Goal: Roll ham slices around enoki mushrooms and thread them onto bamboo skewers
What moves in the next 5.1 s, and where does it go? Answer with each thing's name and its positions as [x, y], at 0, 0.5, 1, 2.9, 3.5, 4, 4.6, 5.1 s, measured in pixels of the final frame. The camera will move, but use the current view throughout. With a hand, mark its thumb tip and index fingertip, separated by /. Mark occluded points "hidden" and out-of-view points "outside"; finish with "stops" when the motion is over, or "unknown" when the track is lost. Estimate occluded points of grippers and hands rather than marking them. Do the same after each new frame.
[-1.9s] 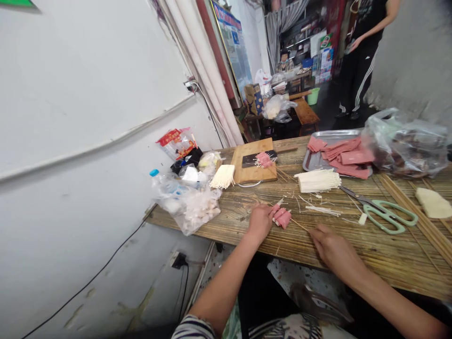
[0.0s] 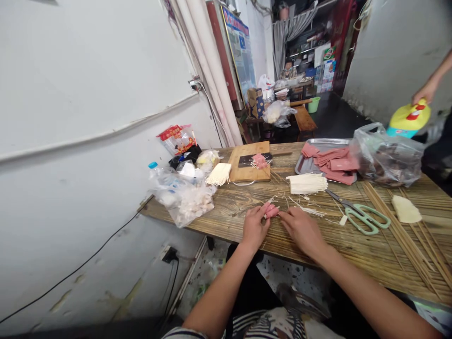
left hand: [267, 219]/[271, 205] [267, 219]/[270, 205] [268, 218]/[272, 213] [270, 219]/[270, 217] stops
right hand: [284, 221]/[282, 220] [269, 218]/[266, 215] [273, 221]/[269, 218] unknown

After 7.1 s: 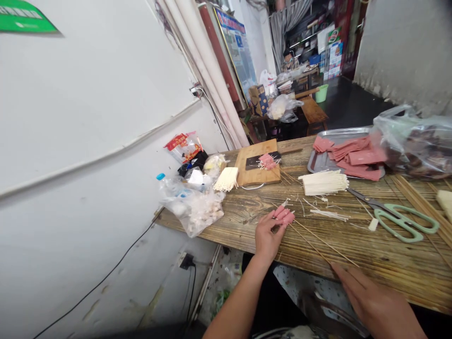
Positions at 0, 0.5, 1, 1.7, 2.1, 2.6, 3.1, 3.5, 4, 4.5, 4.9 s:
bamboo skewer: [309, 244] [306, 240] [304, 236] [302, 236] [302, 236] [300, 235] [299, 232] [297, 232] [296, 231] [292, 228] [291, 226]
left hand: [285, 224]/[286, 222] [286, 223]/[286, 222] [286, 224]/[286, 222] [286, 223]/[286, 222] [286, 224]/[284, 211] [288, 223]/[289, 212] [288, 223]/[292, 212] stops
right hand: [352, 284]/[332, 264] [347, 275]/[328, 261] [341, 266]/[324, 255] [336, 263]/[321, 253] [334, 264]/[319, 252] [327, 254]/[310, 241] [323, 251]/[305, 238] [324, 253]/[303, 237] [323, 250]/[303, 236] [316, 242]/[298, 230] [310, 239]/[296, 229]

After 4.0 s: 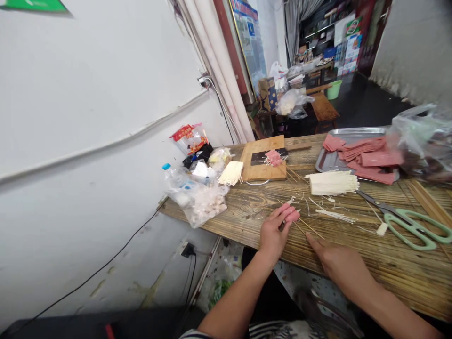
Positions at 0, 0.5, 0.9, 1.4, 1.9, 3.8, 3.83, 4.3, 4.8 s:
bamboo skewer with ham and enoki rolls: [292, 215] [293, 215] [293, 215] [273, 157] stops
ham and enoki roll: [286, 206] [286, 207] [286, 207] [270, 151] stops
bamboo skewer: [302, 230] [298, 227] [296, 225] [301, 239] [301, 239] hidden hidden hidden hidden
left hand: [293, 220]/[298, 210] [292, 220]/[298, 210] [292, 220]/[298, 210] [262, 212]/[259, 204] [264, 215]/[261, 205] unknown
right hand: [327, 251]/[306, 235] [319, 242]/[302, 229] [314, 238]/[300, 228] [328, 252]/[335, 255] [326, 242]/[325, 250] unknown

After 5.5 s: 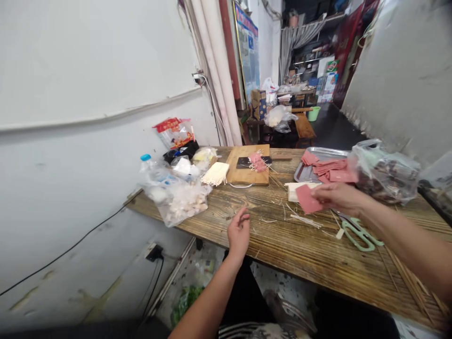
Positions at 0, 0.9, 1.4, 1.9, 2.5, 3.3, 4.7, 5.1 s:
small bunch of enoki mushrooms: hidden hidden hidden hidden [317, 200] [308, 212] [285, 209] [265, 221]
left hand: [246, 220]/[246, 208] [259, 233]/[266, 221] [258, 232]/[263, 219] [259, 233]/[263, 219] [303, 207]/[303, 193] [307, 215]/[307, 224] [282, 212]/[290, 212] [269, 221]/[269, 221]

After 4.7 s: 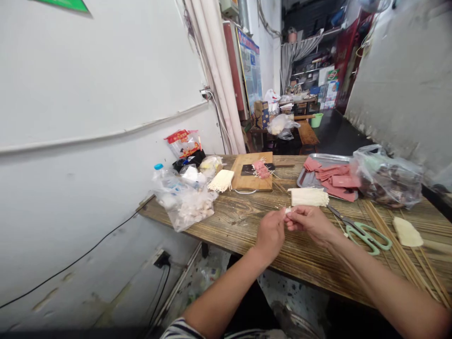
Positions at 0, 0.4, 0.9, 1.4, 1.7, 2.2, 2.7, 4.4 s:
pink ham slice: [274, 239] [274, 239] [271, 231] stops
small bunch of enoki mushrooms: [287, 213] [269, 225] [273, 232] [273, 235] hidden hidden hidden hidden
left hand: [285, 215]/[292, 216] [273, 225]/[273, 226] [272, 235]/[276, 237] [271, 244]/[276, 241] [276, 251]/[277, 241] [274, 236]/[276, 236] [272, 235]/[279, 236] [274, 234]/[272, 235]

